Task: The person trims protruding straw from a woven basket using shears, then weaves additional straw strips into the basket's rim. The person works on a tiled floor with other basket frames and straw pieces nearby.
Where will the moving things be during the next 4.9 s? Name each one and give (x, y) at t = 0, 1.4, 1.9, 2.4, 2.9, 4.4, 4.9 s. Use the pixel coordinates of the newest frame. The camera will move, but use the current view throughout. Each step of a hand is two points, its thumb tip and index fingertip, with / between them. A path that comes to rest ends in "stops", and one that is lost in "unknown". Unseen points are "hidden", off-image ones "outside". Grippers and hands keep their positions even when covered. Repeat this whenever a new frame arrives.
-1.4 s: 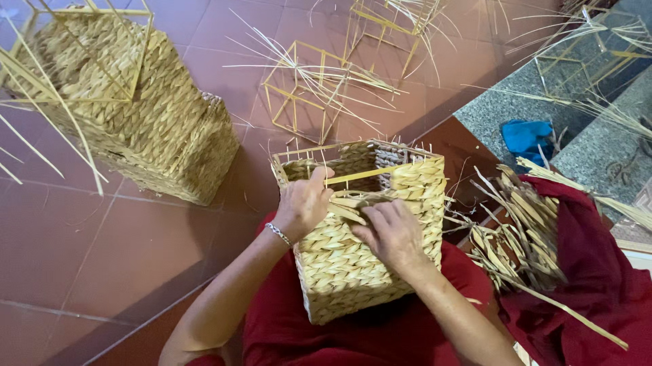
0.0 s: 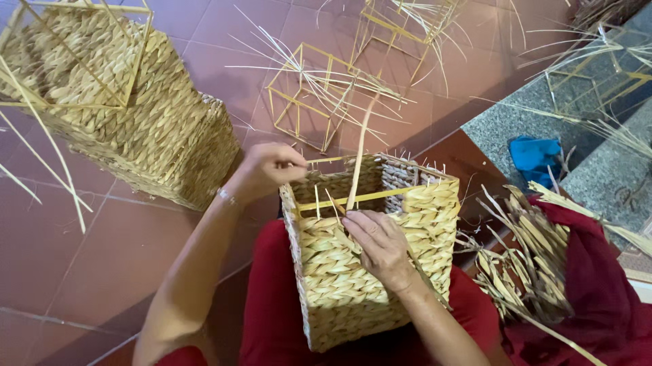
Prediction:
partly woven straw basket: (372, 254) (381, 243) (379, 245) (377, 251) (375, 250) (366, 261) (368, 261)
flat tan straw strip: (361, 153) (356, 175) (360, 148) (395, 154) (406, 181) (317, 305) (290, 289)
darker tan straw strip: (426, 278) (426, 278) (426, 278) (426, 278) (426, 278) (426, 278) (369, 218)
left hand: (302, 175)/(305, 167) (341, 168)/(334, 183) (333, 129)/(332, 158) (361, 198)/(349, 205) (375, 196)/(370, 204) (345, 240)/(350, 226) (333, 235)/(338, 222)
right hand: (358, 231)/(347, 218) (351, 226)/(342, 209) (348, 231)/(345, 215) (349, 233)/(347, 221) (382, 220)/(386, 209) (360, 289)/(354, 291) (376, 213)/(380, 209)

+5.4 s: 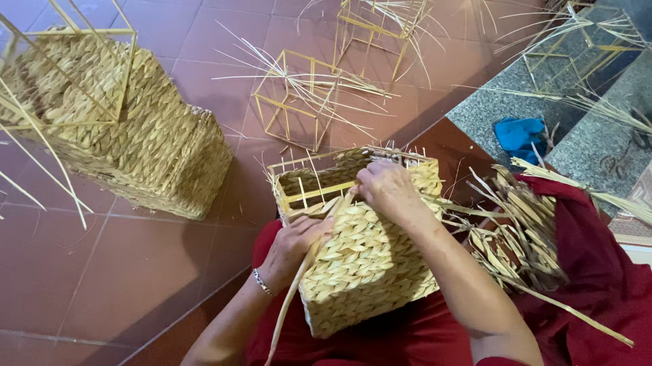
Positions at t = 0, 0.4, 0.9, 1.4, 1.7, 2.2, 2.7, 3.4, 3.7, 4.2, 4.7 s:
flat tan straw strip: (296, 280) (326, 258) (326, 258) (309, 256) (301, 270) (303, 276) (307, 285) (329, 276) (328, 273) (335, 276) (327, 284)
darker tan straw strip: (348, 195) (354, 200) (341, 199) (331, 203) (324, 204) (314, 208) (322, 212) (330, 177) (341, 174) (290, 229) (300, 218)
left hand: (327, 238)/(330, 222) (303, 160)/(310, 156) (344, 205)/(350, 199) (322, 160)/(315, 137) (287, 113)/(281, 91) (303, 188)/(307, 183) (307, 217)/(301, 204) (323, 173)/(324, 173) (353, 150)/(354, 147) (286, 235)/(277, 245) (306, 220)/(304, 209)
right hand: (351, 191)/(365, 182) (346, 201)/(365, 177) (350, 203)/(356, 170) (338, 200)/(334, 208) (345, 196)/(343, 203) (343, 196)/(341, 199) (340, 199)/(337, 199) (341, 193)/(336, 199) (343, 194)/(330, 200) (347, 197)/(337, 194) (337, 210)/(332, 193)

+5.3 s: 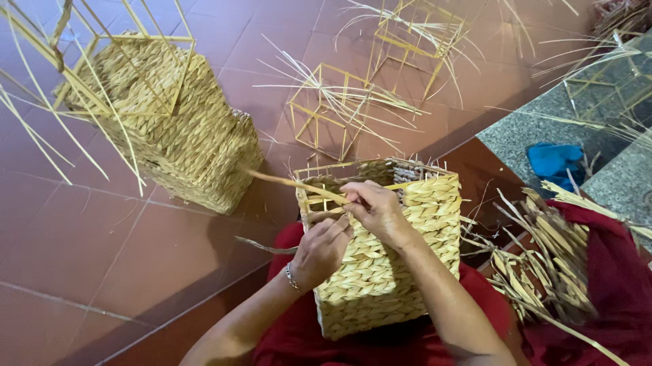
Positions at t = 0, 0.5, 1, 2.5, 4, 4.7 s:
partly woven straw basket: (380, 247) (382, 251) (346, 243) (346, 242) (392, 248) (392, 247)
flat tan straw strip: (304, 187) (281, 227) (287, 211) (294, 211) (298, 211) (290, 206)
darker tan straw strip: (283, 249) (302, 244) (320, 240) (320, 240) (320, 240) (355, 224)
long pale straw strip: hidden hidden hidden (527, 285) (167, 301) (228, 254)
left hand: (348, 230)/(346, 231) (313, 222)/(308, 223) (275, 218)/(266, 225) (281, 215)/(272, 220) (246, 204)/(249, 201) (356, 208)/(353, 205)
right hand: (345, 205)/(340, 193) (345, 201)/(347, 200) (463, 232)/(463, 231) (525, 282)/(540, 284) (455, 252)/(454, 243) (371, 216)/(373, 214)

